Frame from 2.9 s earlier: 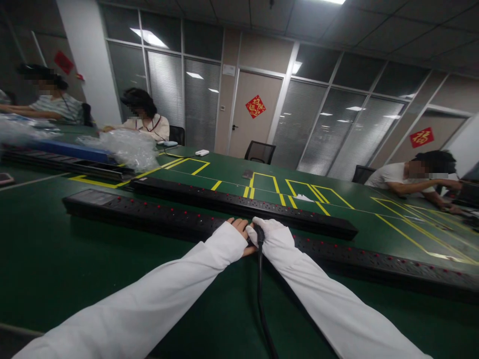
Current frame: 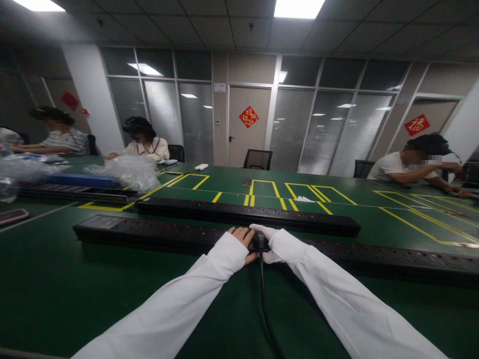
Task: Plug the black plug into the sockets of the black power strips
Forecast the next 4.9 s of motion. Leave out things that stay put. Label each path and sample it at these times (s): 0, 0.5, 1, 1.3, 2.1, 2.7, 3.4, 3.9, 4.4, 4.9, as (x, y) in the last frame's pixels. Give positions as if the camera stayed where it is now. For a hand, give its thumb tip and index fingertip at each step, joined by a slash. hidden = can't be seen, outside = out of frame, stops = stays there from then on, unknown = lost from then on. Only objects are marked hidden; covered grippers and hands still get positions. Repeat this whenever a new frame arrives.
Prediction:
right hand: (265, 254)/(253, 225) (260, 249)/(253, 225) (256, 246)/(252, 226) (256, 245)/(253, 225) (257, 251)/(252, 226) (262, 252)/(253, 225) (263, 252)/(253, 225) (257, 250)/(252, 226) (256, 245)/(253, 226) (255, 245)/(253, 226)

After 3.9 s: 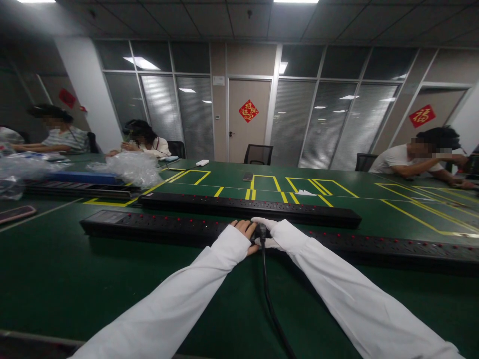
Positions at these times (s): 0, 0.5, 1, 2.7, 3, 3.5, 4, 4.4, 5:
black plug with cable: (261, 231) (261, 233) (261, 232) (276, 219) (285, 225) (275, 233) (278, 229) (275, 234) (277, 235)
left hand: (256, 246)/(256, 225) (258, 247)/(256, 226) (258, 247)/(256, 225) (260, 246)/(256, 224) (260, 247)/(256, 224) (260, 247)/(256, 224) (260, 246)/(256, 225) (259, 246)/(256, 224) (285, 247)/(272, 215)
right hand: (259, 244)/(254, 220) (258, 239)/(254, 220) (257, 239)/(254, 220) (264, 216)/(264, 222) (273, 219)/(279, 227) (267, 226)/(275, 226) (270, 225)/(273, 225) (272, 236)/(273, 226) (323, 250)/(326, 223)

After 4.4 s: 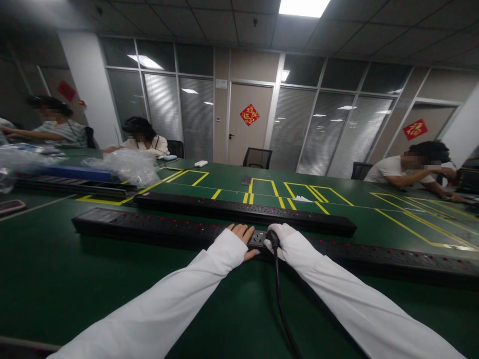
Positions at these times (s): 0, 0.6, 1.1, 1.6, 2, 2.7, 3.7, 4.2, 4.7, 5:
black plug with cable: (272, 237) (274, 239) (271, 239) (242, 239) (239, 238) stops
long black power strip: (281, 245) (284, 245) (281, 246) (252, 246) stops
left hand: (256, 249)/(253, 227) (282, 250)/(270, 218) (277, 254)/(262, 234) (246, 254)/(237, 232) (244, 255)/(236, 231) (241, 254)/(236, 229) stops
right hand: (270, 239)/(270, 229) (319, 255)/(322, 228) (320, 253)/(323, 233) (291, 253)/(296, 232) (288, 253)/(293, 231) (231, 245)/(236, 224) (231, 242)/(237, 232) stops

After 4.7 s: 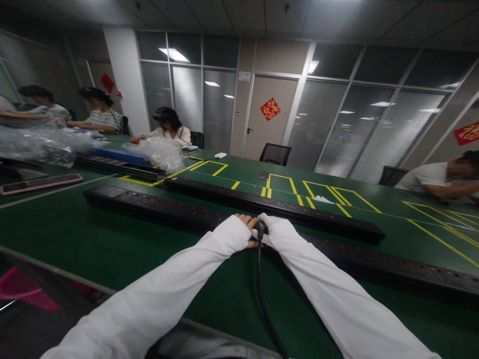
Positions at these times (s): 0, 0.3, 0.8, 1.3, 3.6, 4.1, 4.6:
left hand: (259, 243)/(255, 221) (260, 244)/(256, 221) (258, 244)/(256, 221) (258, 243)/(256, 221) (257, 242)/(266, 213) (258, 243)/(265, 212) (258, 242)/(262, 213)

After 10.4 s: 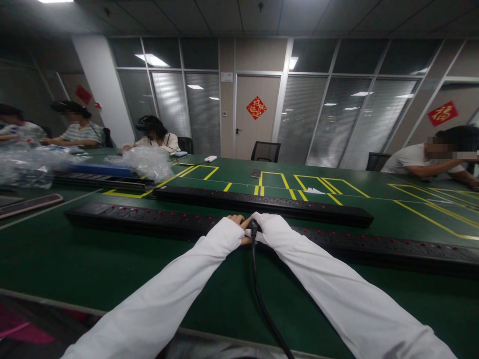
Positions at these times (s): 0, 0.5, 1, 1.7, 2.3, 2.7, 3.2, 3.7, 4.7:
black plug with cable: (254, 225) (254, 225) (254, 225) (256, 223) (278, 217) (270, 223) (273, 223) (275, 218) (271, 229)
right hand: (247, 231)/(254, 223) (246, 232)/(252, 223) (246, 232)/(252, 222) (249, 225)/(253, 216) (266, 219)/(268, 215) (263, 226)/(263, 218) (265, 227)/(262, 219) (264, 220)/(263, 221) (272, 241)/(269, 215)

